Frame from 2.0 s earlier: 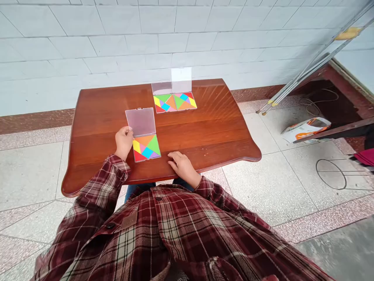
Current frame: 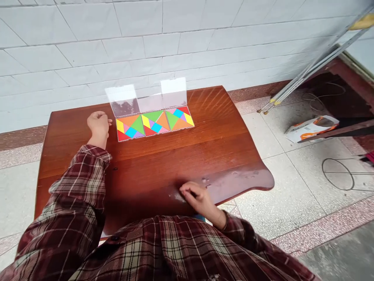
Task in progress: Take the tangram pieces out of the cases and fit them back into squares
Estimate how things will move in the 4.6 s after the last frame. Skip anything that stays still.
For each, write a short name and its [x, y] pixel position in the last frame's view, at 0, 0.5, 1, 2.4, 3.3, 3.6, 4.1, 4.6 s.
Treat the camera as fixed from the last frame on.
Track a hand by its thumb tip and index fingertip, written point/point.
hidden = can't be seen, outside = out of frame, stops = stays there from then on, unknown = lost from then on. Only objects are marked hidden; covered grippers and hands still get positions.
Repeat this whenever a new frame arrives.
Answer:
clear hinged tangram case: [177, 107] [177, 106] [189, 114] [148, 174] stops
large orange triangle: [182, 125] [181, 124] [187, 131] [152, 205] [150, 209] [150, 209] [181, 188] [183, 195]
yellow parallelogram: [189, 119] [188, 119] [196, 130] [157, 212] [151, 226] [151, 226] [151, 226] [153, 215]
small purple triangle: [183, 118] [183, 117] [192, 127] [157, 192] hidden hidden [154, 196] [154, 196]
blue square: [178, 113] [178, 113] [189, 121] [151, 183] stops
small pink triangle: [172, 111] [171, 111] [183, 116] [143, 180] stops
large green triangle: [172, 119] [171, 119] [180, 124] [144, 193] stops
red triangle: [185, 109] [185, 109] [196, 120] [158, 179] stops
left hand: [105, 117]/[106, 114] [141, 197]/[145, 197] [143, 196]/[147, 195] [135, 171]/[135, 168] stops
right hand: [185, 190]/[182, 193] [186, 101]/[189, 97] [198, 109]/[198, 109] [159, 201]/[156, 187] [155, 205]/[156, 188] [155, 204]/[156, 193] [187, 175]/[190, 179] [157, 194]/[161, 184]

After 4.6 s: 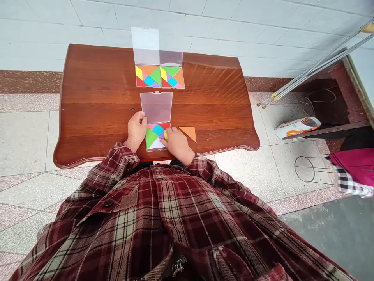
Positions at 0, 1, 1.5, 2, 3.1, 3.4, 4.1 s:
yellow parallelogram: [166, 135] [163, 138] [163, 137] [163, 136] [191, 129] stops
small purple triangle: [162, 136] [162, 136] [162, 136] [162, 136] [163, 134] [163, 135] [175, 131]
right hand: [162, 140]/[166, 134] [161, 142]/[163, 135] [162, 140]/[164, 133] [166, 138]/[167, 135] [162, 136]/[164, 132] [162, 137]/[164, 132] [180, 130]/[176, 130]

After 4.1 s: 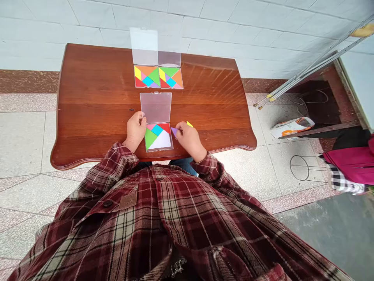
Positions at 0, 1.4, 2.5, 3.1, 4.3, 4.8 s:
small purple triangle: [174, 131] [184, 130] stops
blue square: [157, 130] [157, 133] [189, 127] stops
small pink triangle: [151, 126] [151, 126] [151, 126] [150, 127] [195, 125] [193, 126]
right hand: [179, 130]/[176, 130] [161, 137]/[155, 129] [193, 124]/[193, 124] [152, 128]/[150, 126] [199, 125]/[197, 128] [175, 127]/[174, 127]

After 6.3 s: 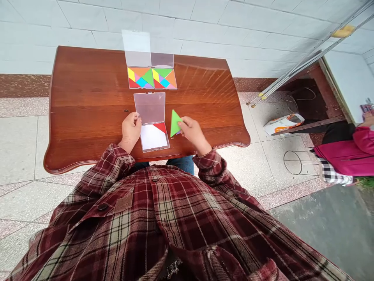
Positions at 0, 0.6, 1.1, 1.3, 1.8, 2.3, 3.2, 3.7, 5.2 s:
large green triangle: [175, 123] [192, 128] stops
red triangle: [161, 126] [161, 126] [158, 126] [157, 126] [156, 125] [158, 128] [162, 132] [163, 137] [160, 136]
right hand: [177, 123]/[178, 126] [197, 123]/[197, 120] [158, 130]/[162, 125] [158, 128]/[162, 125] [159, 127]/[160, 126] [164, 124]/[159, 114] [165, 131]/[162, 130] [163, 139]/[162, 130] [162, 133]/[157, 130]

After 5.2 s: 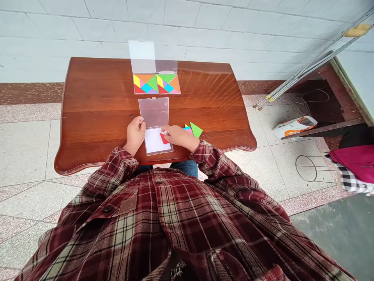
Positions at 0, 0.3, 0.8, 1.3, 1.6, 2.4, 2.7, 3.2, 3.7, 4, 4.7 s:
large green triangle: [196, 130] [196, 130] [196, 130] [196, 130] [196, 130] [195, 130] [194, 131] [195, 132] [202, 133] [206, 127] [161, 139]
red triangle: [164, 139] [161, 142] [150, 135] stops
right hand: [166, 136]/[162, 133] [163, 137]/[160, 135] [157, 131]/[158, 131] [156, 132]/[156, 132] [151, 135]/[153, 134] [196, 132]/[199, 128] [197, 133]/[199, 129] [195, 138]/[198, 131] [204, 131]/[208, 129] [209, 124]/[212, 126] [166, 135]/[163, 135]

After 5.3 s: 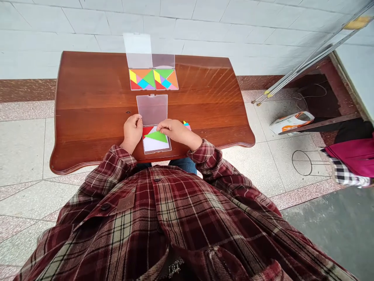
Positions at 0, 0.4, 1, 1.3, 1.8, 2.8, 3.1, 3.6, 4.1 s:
large orange triangle: [187, 135] [187, 135] [187, 135] [187, 135] [187, 135] [195, 132] [198, 131] [194, 126] [193, 122]
yellow parallelogram: [185, 123] [185, 123] [185, 123] [185, 123] [185, 123] [195, 124] [198, 122] [191, 125] [189, 129]
large green triangle: [158, 137] [158, 147] stops
right hand: [161, 131]/[156, 134] [157, 139]/[154, 143] [158, 143]/[154, 142] [172, 130]/[169, 130] [183, 136]/[188, 125] [192, 130]/[196, 127] [197, 126]/[200, 127] [188, 131]/[193, 124] [191, 126]/[191, 121]

